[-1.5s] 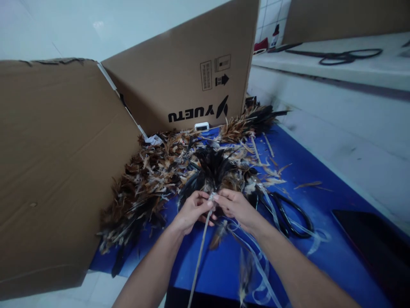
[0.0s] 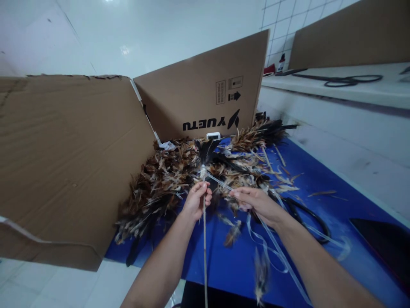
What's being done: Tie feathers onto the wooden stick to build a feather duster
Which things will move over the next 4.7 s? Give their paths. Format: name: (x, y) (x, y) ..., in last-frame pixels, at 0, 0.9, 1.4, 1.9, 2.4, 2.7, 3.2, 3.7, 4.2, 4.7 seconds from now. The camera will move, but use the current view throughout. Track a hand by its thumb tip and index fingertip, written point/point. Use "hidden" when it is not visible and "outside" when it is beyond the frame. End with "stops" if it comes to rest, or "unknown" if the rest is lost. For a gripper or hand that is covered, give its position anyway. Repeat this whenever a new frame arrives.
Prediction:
wooden stick with feather head: (204, 202) (193, 197) (193, 199) (192, 199) (193, 197) (193, 196) (195, 198) (195, 197) (199, 198) (199, 199)
translucent plastic string: (259, 218) (280, 208) (277, 182) (293, 240) (293, 240) (293, 240) (311, 251) (289, 212) (271, 190) (271, 190)
small brown and white feather: (233, 233) (233, 233) (233, 233) (229, 220) (233, 202) (232, 200) (232, 200) (232, 200) hidden hidden
gray-brown feather: (261, 274) (261, 274) (261, 274) (261, 274) (261, 274) (261, 274) (367, 298) (317, 221) hidden hidden
left hand: (208, 184)/(208, 184) (192, 178)/(197, 175) (192, 178)/(196, 174) (192, 177)/(196, 174) (193, 178)/(198, 174) (194, 178)/(198, 175) (197, 179)/(201, 176) (198, 179)/(201, 179) (199, 180)/(201, 181) (200, 182)/(199, 183)
right hand: (234, 193)/(231, 195) (264, 182)/(258, 178) (286, 171)/(284, 162) (240, 277)/(221, 244) (226, 190)/(220, 190) (278, 224)/(258, 208) (348, 300)/(355, 276) (309, 206)/(306, 207) (235, 202)/(232, 198) (197, 216)/(197, 218)

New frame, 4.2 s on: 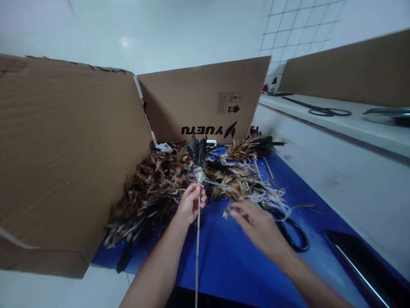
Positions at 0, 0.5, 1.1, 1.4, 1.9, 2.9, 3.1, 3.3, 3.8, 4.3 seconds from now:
left hand: (201, 188)/(202, 188) (202, 190)/(200, 190) (200, 188)/(204, 189) (202, 189)/(206, 191) (202, 189)/(208, 193) (199, 190)/(204, 190) (199, 197)/(201, 195) (169, 212)/(172, 208) (119, 234)/(110, 226) (120, 207)/(123, 206)
right hand: (235, 212)/(231, 207) (197, 222)/(196, 225) (199, 228)/(198, 227) (199, 229)/(198, 228) (199, 229)/(197, 229) (202, 225)/(199, 224) stops

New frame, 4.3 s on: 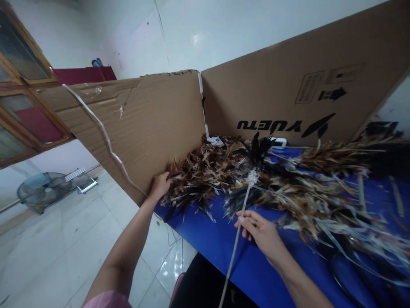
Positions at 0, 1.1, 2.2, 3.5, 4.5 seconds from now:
wooden stick with feather head: (245, 204) (246, 203) (243, 206) (250, 206) (252, 199)
tuft of brown feathers: (173, 171) (193, 158) (252, 165) (259, 166) (264, 164)
left hand: (172, 178)/(174, 179) (187, 159)/(186, 155) (250, 178)/(247, 179) (253, 181)/(251, 182) (262, 176)/(257, 178)
right hand: (238, 215)/(236, 216) (240, 215)/(238, 214) (237, 220)/(237, 221) (237, 218)/(246, 224) (237, 215)/(247, 219)

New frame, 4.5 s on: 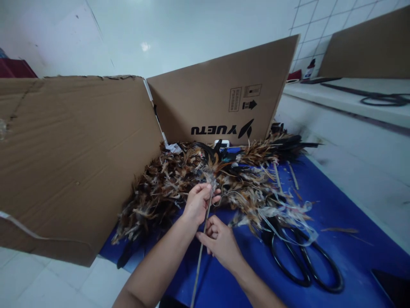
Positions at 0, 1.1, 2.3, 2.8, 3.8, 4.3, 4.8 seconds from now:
wooden stick with feather head: (208, 210) (207, 212) (205, 215) (202, 215) (195, 217) (187, 213) (187, 216)
translucent plastic string: (281, 214) (281, 214) (281, 214) (281, 214) (272, 212) (264, 204) (296, 194)
tuft of brown feathers: (212, 172) (210, 175) (209, 178) (206, 176) (205, 174) (192, 172) (194, 172)
left hand: (212, 185)/(209, 187) (210, 191)/(206, 192) (211, 191)/(216, 191) (209, 190)/(213, 189) (203, 192)/(208, 190) (193, 187)/(198, 185) (192, 187)/(197, 185)
right hand: (197, 232)/(207, 233) (197, 237)/(206, 237) (196, 239)/(205, 238) (197, 234)/(203, 239) (218, 214)/(214, 201) (269, 213)/(267, 205) (311, 199)/(311, 192)

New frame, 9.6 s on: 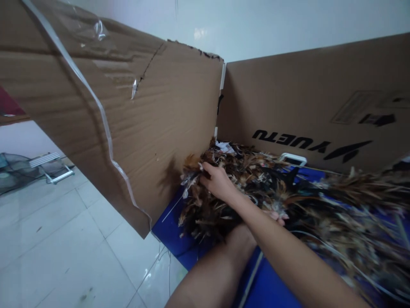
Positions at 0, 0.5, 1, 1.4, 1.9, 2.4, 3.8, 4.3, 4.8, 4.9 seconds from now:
wooden stick with feather head: hidden (269, 238) (261, 243) (261, 243) (261, 246) (260, 247) hidden (268, 244) stops
tuft of brown feathers: hidden hidden hidden (278, 197) (279, 197) (283, 197) hidden (288, 196) stops
large clump of mixed feathers: (194, 175) (243, 169) outside outside outside outside stops
long black feather: hidden hidden (295, 230) (279, 260) (279, 260) (269, 259) hidden hidden hidden hidden
right hand: (203, 177)/(198, 174) (247, 160)/(239, 154) outside/(407, 232) outside/(349, 302) outside (281, 274)/(275, 277) unknown

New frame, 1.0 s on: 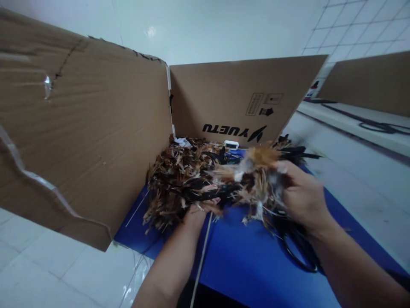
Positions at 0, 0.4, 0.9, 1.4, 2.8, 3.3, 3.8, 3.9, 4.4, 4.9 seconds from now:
large clump of mixed feathers: (259, 180) (252, 229) (267, 235) (279, 226) stops
long black feather: (215, 192) (214, 219) (214, 219) (211, 222) hidden hidden hidden hidden hidden hidden
right hand: (268, 177)/(262, 175) (274, 236)/(257, 230) (292, 241)/(272, 225) (223, 230)/(221, 234) unknown

